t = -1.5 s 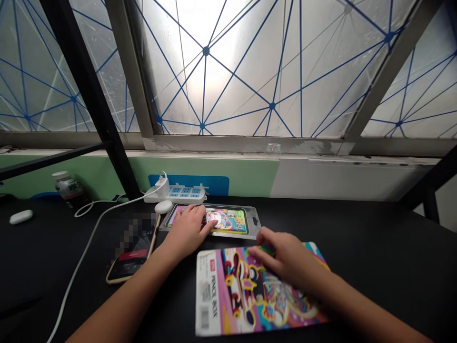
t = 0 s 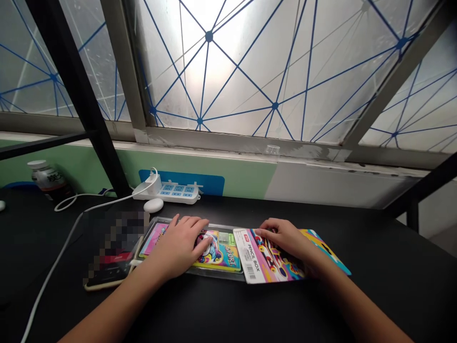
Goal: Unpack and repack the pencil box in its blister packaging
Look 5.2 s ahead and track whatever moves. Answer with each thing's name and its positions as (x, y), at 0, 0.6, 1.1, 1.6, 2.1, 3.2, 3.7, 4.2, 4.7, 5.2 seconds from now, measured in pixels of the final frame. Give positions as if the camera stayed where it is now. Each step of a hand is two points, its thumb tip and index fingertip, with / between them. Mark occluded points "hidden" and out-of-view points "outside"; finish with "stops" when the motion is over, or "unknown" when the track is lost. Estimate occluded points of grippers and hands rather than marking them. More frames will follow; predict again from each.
colorful cartoon pencil box: (193, 247) (190, 251) (197, 258) (228, 256) (205, 254) (231, 227) (229, 237) (220, 243) (225, 239) (228, 235)
printed cardboard backing card: (290, 254) (297, 255) (283, 263) (300, 258) (276, 257) (234, 246) (229, 251) (224, 261) (225, 262) (229, 241)
clear plastic blister tray: (196, 249) (193, 253) (198, 260) (230, 258) (203, 258) (231, 225) (229, 235) (222, 242) (227, 239) (229, 237)
left hand: (210, 236)/(210, 224) (213, 243)/(213, 228) (226, 249)/(225, 232) (208, 219)/(211, 217) (198, 211)/(208, 214) (217, 236)/(213, 227) (218, 250)/(215, 238) (215, 254)/(213, 224) (215, 260)/(216, 223) (214, 254)/(222, 216)
right hand: (257, 229)/(260, 236) (263, 231)/(265, 234) (250, 233)/(253, 239) (269, 233)/(275, 240) (235, 234)/(237, 229) (253, 237)/(262, 235) (247, 250)/(246, 251) (237, 270)/(224, 250) (246, 241)/(244, 220) (250, 228)/(251, 214)

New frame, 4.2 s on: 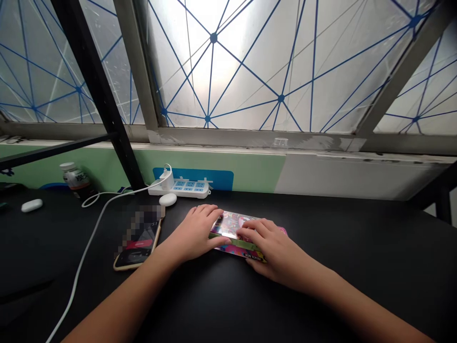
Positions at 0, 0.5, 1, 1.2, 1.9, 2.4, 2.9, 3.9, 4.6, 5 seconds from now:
colorful cartoon pencil box: (233, 231) (237, 228) (240, 224) (240, 225) (239, 220) (235, 218) (235, 232) hidden (209, 221) (210, 223)
printed cardboard backing card: (237, 248) (238, 250) (241, 230) (242, 230) (241, 207) (238, 212) (235, 218) (239, 219) (261, 220) (266, 221)
clear plastic blister tray: (234, 230) (239, 228) (241, 226) (242, 227) (240, 221) (236, 220) (234, 234) hidden (208, 225) hidden
left hand: (228, 241)/(225, 214) (229, 246)/(227, 213) (227, 242)/(233, 205) (234, 246)/(235, 204) (224, 224)/(222, 197) (219, 224)/(217, 211) (225, 233)/(219, 215) (226, 243)/(221, 206) stops
right hand: (251, 256)/(237, 236) (258, 229)/(255, 211) (261, 217)/(261, 205) (262, 218)/(263, 204) (263, 225)/(264, 205) (258, 227)/(257, 216) (258, 234)/(246, 222) (231, 254)/(223, 222) (265, 247)/(255, 223) (231, 257)/(226, 220)

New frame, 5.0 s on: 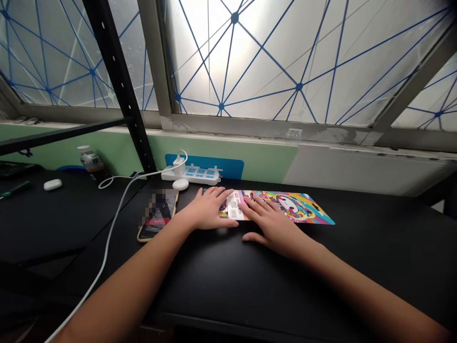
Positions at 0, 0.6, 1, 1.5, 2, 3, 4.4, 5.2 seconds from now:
colorful cartoon pencil box: (224, 207) (223, 207) (224, 206) (223, 206) (240, 206) (231, 203) (244, 204) (250, 225)
printed cardboard backing card: (278, 207) (278, 212) (278, 212) (278, 213) (314, 217) (343, 229) (206, 237) (206, 237)
left hand: (239, 226)/(235, 192) (238, 227)/(233, 191) (238, 227)/(233, 190) (238, 225)/(231, 187) (238, 225)/(231, 192) (233, 206)/(231, 194) (241, 206)/(237, 195) (222, 227)/(228, 215)
right hand: (244, 237)/(239, 205) (249, 228)/(241, 208) (250, 228)/(243, 208) (244, 228)/(238, 205) (277, 225)/(271, 207) (313, 228)/(290, 212) (260, 214)/(258, 198) (297, 239)/(283, 228)

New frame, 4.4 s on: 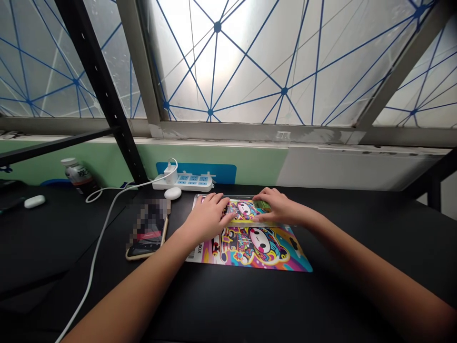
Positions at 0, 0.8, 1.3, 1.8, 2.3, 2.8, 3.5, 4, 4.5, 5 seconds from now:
colorful cartoon pencil box: (237, 211) (242, 234) (243, 258) (248, 259) (246, 254) (252, 258) (251, 254) (247, 258) (249, 254) (249, 253)
left hand: (234, 213)/(230, 201) (213, 239)/(219, 226) (213, 273)/(207, 235) (214, 280)/(194, 220) (211, 264)/(197, 235) (215, 266)/(211, 249) (212, 269)/(199, 222) (199, 252)/(207, 233) (209, 264)/(203, 231) (198, 258)/(200, 226)
right hand: (253, 220)/(252, 202) (290, 246)/(275, 235) (275, 281)/(269, 250) (289, 226)/(281, 229) (290, 271)/(276, 241) (285, 239)/(284, 233) (240, 229)/(242, 233) (263, 268)/(258, 254) (301, 300)/(287, 238) (295, 265)/(287, 233)

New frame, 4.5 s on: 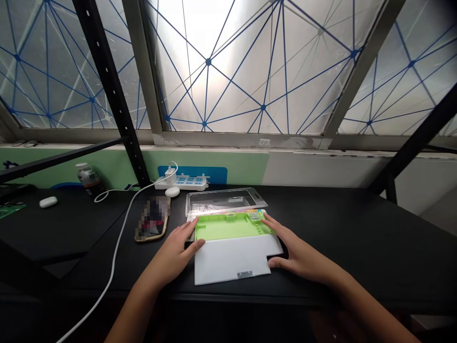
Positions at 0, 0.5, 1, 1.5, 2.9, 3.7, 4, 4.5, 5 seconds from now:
colorful cartoon pencil box: (233, 232) (232, 230) (229, 197) (226, 200) (211, 199) (213, 209) (213, 210) (214, 209) (220, 212)
printed cardboard backing card: (193, 230) (193, 230) (193, 230) (193, 230) (244, 235) (278, 214) (282, 212) (287, 211) (282, 215)
clear plastic blister tray: (225, 200) (225, 200) (225, 200) (225, 200) (214, 195) (215, 205) (215, 206) (217, 206) (221, 209)
left hand: (202, 238)/(198, 217) (193, 230)/(195, 212) (210, 210)/(199, 185) (207, 207)/(200, 195) (218, 210)/(214, 194) (221, 208)/(218, 206) (222, 210)/(224, 201) (223, 211)/(224, 202) (232, 215)/(232, 207)
right hand: (270, 263)/(262, 220) (266, 237)/(263, 217) (256, 212)/(258, 189) (246, 206)/(244, 194) (240, 224)/(246, 222) (262, 199)/(265, 201) (257, 201)/(260, 205) (263, 198)/(269, 202) (257, 199)/(262, 203)

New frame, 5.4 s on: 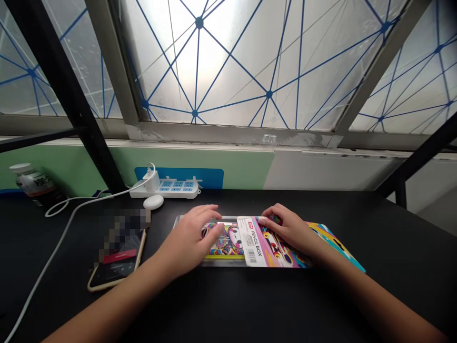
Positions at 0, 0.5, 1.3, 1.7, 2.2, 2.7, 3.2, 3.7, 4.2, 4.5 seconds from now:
printed cardboard backing card: (298, 244) (280, 245) (236, 243) (247, 246) (240, 241) (241, 238) (248, 240) (248, 237) (256, 237) (255, 235)
clear plastic blister tray: (225, 243) (215, 245) hidden hidden hidden hidden hidden hidden (196, 259) (195, 258)
left hand: (222, 224)/(223, 222) (216, 214)/(218, 217) (212, 221)/(210, 216) (213, 216)/(215, 216) (214, 223)/(216, 224) (207, 218)/(212, 218) (214, 220)/(217, 220) (200, 218)/(203, 210) (188, 228)/(198, 206) (188, 227)/(199, 205)
right hand: (261, 219)/(262, 220) (251, 247)/(241, 209) (242, 244)/(240, 215) (247, 254)/(237, 223) (240, 246)/(230, 221) (238, 241)/(228, 218) (240, 242)/(228, 220) (239, 234)/(233, 213) (251, 226)/(248, 215) (247, 226)/(244, 215)

